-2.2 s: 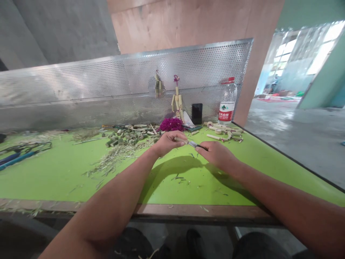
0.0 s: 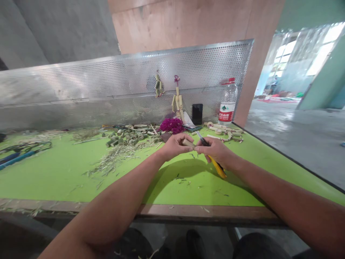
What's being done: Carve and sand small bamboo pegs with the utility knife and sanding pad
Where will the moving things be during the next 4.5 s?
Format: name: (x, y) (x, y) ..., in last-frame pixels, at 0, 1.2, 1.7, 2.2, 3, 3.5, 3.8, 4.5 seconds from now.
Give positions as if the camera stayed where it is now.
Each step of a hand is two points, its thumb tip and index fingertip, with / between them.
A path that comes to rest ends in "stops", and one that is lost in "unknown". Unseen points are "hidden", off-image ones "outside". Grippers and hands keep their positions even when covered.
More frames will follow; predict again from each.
small pale bamboo peg: (189, 144) (191, 142) (184, 149) (186, 153) (188, 153) stops
yellow and black utility knife: (212, 157) (217, 149) (213, 144) (197, 154) (195, 157) (195, 154) (195, 158) (196, 153)
left hand: (194, 150)/(192, 143) (193, 144)/(192, 141) (184, 147)/(185, 145) (188, 149)/(191, 149) (190, 148)/(193, 149) stops
right hand: (195, 149)/(199, 148) (204, 134)/(209, 138) (203, 139)/(205, 140) (196, 155)/(198, 159) (196, 159)/(200, 162) (196, 153)/(199, 156) (195, 157)/(199, 160) (196, 154)/(199, 157)

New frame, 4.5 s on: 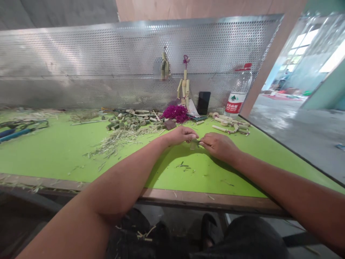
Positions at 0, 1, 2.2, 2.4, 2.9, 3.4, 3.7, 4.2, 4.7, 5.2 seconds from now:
yellow and black utility knife: (200, 142) (213, 147) (200, 142) (200, 142) (200, 141) (213, 147) (200, 141) (212, 147) (212, 147) (202, 141)

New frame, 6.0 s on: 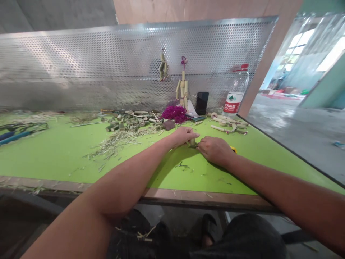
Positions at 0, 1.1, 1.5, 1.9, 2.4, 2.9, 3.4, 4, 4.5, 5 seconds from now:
small pale bamboo peg: (192, 142) (194, 142) (189, 127) (188, 128) (194, 142) (193, 143) hidden hidden hidden hidden
yellow and black utility knife: (212, 148) (214, 146) (205, 137) (213, 135) (214, 139) (214, 143) (212, 141) stops
brown sanding pad: (169, 124) (169, 124) (169, 124) (169, 124) (169, 124) (169, 124) (169, 124) (178, 119) (195, 124) (198, 131)
left hand: (201, 135)/(192, 138) (197, 144)/(197, 138) (189, 122)/(190, 121) (191, 126)/(188, 125) (196, 146)/(195, 142) (189, 144)/(197, 140) (177, 138)/(181, 136) (183, 141)/(183, 141) (196, 125)/(191, 130) (196, 126)/(192, 131)
right hand: (199, 147)/(203, 150) (198, 148)/(201, 150) (203, 138)/(205, 141) (209, 135)/(210, 138) (211, 139)/(212, 143) (209, 135)/(207, 136) (182, 126)/(168, 120) (184, 123)/(182, 124) (208, 130)/(203, 134) (202, 138)/(203, 120)

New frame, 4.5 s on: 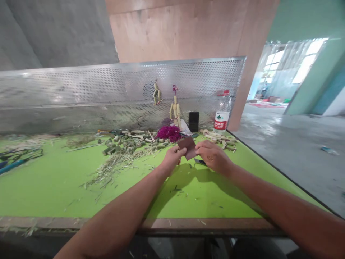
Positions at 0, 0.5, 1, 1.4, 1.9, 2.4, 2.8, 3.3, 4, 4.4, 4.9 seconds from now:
small pale bamboo peg: hidden hidden hidden (179, 153) (181, 155) (184, 159) (188, 163) (193, 161) (195, 162) stops
brown sanding pad: (187, 147) (190, 155) (194, 156) (193, 155) (196, 156) (199, 167) (207, 150) (203, 152) (199, 156) (203, 153) (203, 154)
left hand: (189, 148)/(185, 152) (188, 150)/(186, 153) (191, 151)/(187, 145) (190, 153)/(185, 157) (192, 157)/(191, 155) (194, 164)/(194, 161) (193, 155)/(192, 148) (201, 169)/(200, 154) (203, 170)/(199, 162) stops
right hand: (200, 152)/(195, 156) (194, 160)/(194, 143) (197, 158)/(192, 151) (201, 149)/(200, 159) (197, 158)/(194, 157) (195, 168)/(195, 164) (204, 147)/(205, 147) (199, 154)/(201, 151) (196, 158)/(198, 158) stops

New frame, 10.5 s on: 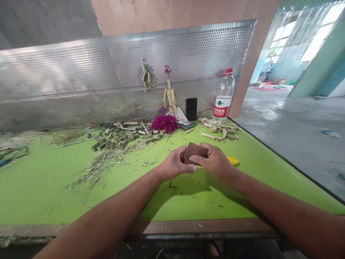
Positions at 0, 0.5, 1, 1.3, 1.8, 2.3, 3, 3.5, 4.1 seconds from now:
small pale bamboo peg: hidden hidden hidden hidden (193, 168) (193, 170) (194, 161) stops
brown sanding pad: (196, 153) (194, 156) (197, 153) (196, 154) (196, 155) (195, 157) (199, 146) stops
left hand: (200, 171)/(199, 156) (200, 171)/(199, 157) (200, 169)/(198, 155) (200, 170)/(199, 156) (201, 174)/(199, 161) (199, 173)/(197, 160) (200, 171)/(195, 161) (199, 172)/(194, 162) (201, 170)/(198, 157)
right hand: (191, 155)/(200, 156) (190, 154)/(200, 156) (191, 152)/(196, 152) (192, 153)/(200, 155) (192, 154)/(202, 156) (191, 157)/(200, 157) (192, 153)/(198, 154) (192, 153)/(198, 154) (192, 151)/(195, 150)

